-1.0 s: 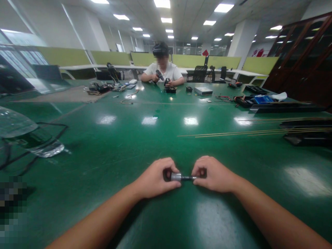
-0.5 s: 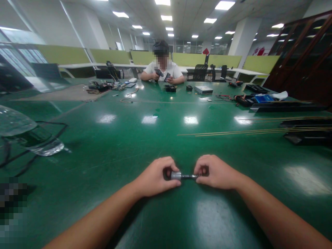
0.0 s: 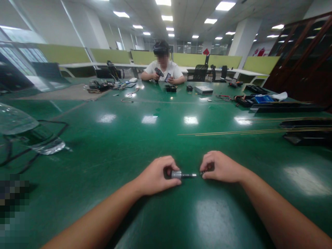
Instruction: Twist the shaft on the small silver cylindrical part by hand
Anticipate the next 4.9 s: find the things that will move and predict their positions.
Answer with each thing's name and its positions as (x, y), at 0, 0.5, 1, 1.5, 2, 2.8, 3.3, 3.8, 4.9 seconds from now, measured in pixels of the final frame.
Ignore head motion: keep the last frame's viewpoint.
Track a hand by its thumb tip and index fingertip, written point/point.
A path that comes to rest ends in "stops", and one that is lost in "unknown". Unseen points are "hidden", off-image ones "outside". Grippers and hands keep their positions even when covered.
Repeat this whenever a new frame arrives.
small dark metal nut: (201, 174) (192, 174) hidden hidden hidden hidden hidden hidden (200, 174)
left hand: (180, 183)/(177, 175) (178, 180)/(176, 173) (180, 172)/(178, 171) (178, 180)/(178, 173) stops
right hand: (203, 177)/(202, 175) (191, 178)/(191, 176) (183, 177)/(183, 173) (185, 178)/(184, 176) (185, 178)/(184, 176) (187, 179)/(186, 177) (189, 179)/(189, 178) (194, 179)/(193, 177) (202, 177)/(201, 175)

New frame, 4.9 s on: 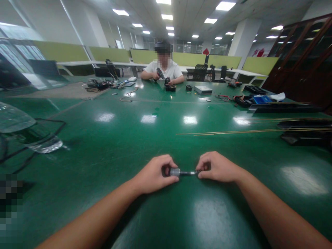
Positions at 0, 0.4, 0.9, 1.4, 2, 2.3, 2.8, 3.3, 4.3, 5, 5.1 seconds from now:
right hand: (199, 176)/(199, 175) (180, 177)/(179, 175) (184, 178)/(183, 174) (183, 178)/(183, 176) (186, 179)/(186, 177) (186, 179)/(186, 177) (188, 179)/(188, 177) (191, 179)/(191, 177) (198, 177)/(198, 175) (182, 179)/(181, 175) (183, 180)/(182, 174)

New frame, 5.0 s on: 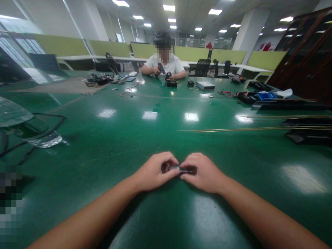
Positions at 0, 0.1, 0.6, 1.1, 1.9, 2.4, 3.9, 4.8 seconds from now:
left hand: (179, 172)/(178, 169) (179, 174)/(178, 170) (178, 178)/(176, 173) stops
right hand: (182, 177)/(181, 172) (183, 178)/(182, 172) (183, 177)/(183, 176) (184, 177)/(184, 176) (188, 178)/(187, 176) (192, 177)/(192, 175) (182, 176)/(182, 175) (183, 177)/(183, 175)

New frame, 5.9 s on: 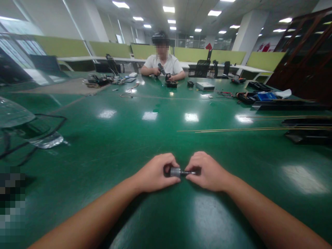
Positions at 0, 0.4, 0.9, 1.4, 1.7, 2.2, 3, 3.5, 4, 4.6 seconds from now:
right hand: (187, 178)/(187, 176) (192, 177)/(191, 176) (201, 175)/(200, 173) (195, 177)/(194, 174) (181, 174)/(180, 171) (185, 176)/(182, 170) (184, 175)/(182, 174) (185, 176)/(184, 175) (188, 177)/(188, 175) (198, 175)/(196, 174)

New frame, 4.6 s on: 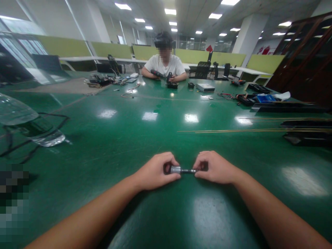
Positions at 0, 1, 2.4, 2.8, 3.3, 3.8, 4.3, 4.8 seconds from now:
right hand: (197, 174)/(195, 173) (184, 174)/(182, 172) (183, 175)/(182, 172) (185, 175)/(183, 173) (186, 175)/(185, 174) (188, 175)/(187, 173) (191, 174)/(191, 173) (194, 174)/(193, 173)

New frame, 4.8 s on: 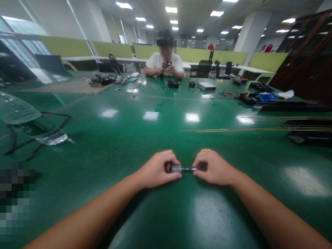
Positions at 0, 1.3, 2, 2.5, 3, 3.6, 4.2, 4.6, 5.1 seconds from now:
left hand: (180, 176)/(178, 169) (181, 172)/(179, 167) (178, 171)/(178, 166) (180, 168)/(180, 166) (179, 172)/(177, 168) stops
right hand: (195, 173)/(195, 172) (196, 171)/(196, 170) (189, 170)/(188, 168) (183, 173)/(182, 167) (184, 174)/(183, 171) (187, 175)/(188, 173) (186, 175)/(189, 173) (187, 175)/(190, 173) (194, 176)/(196, 174)

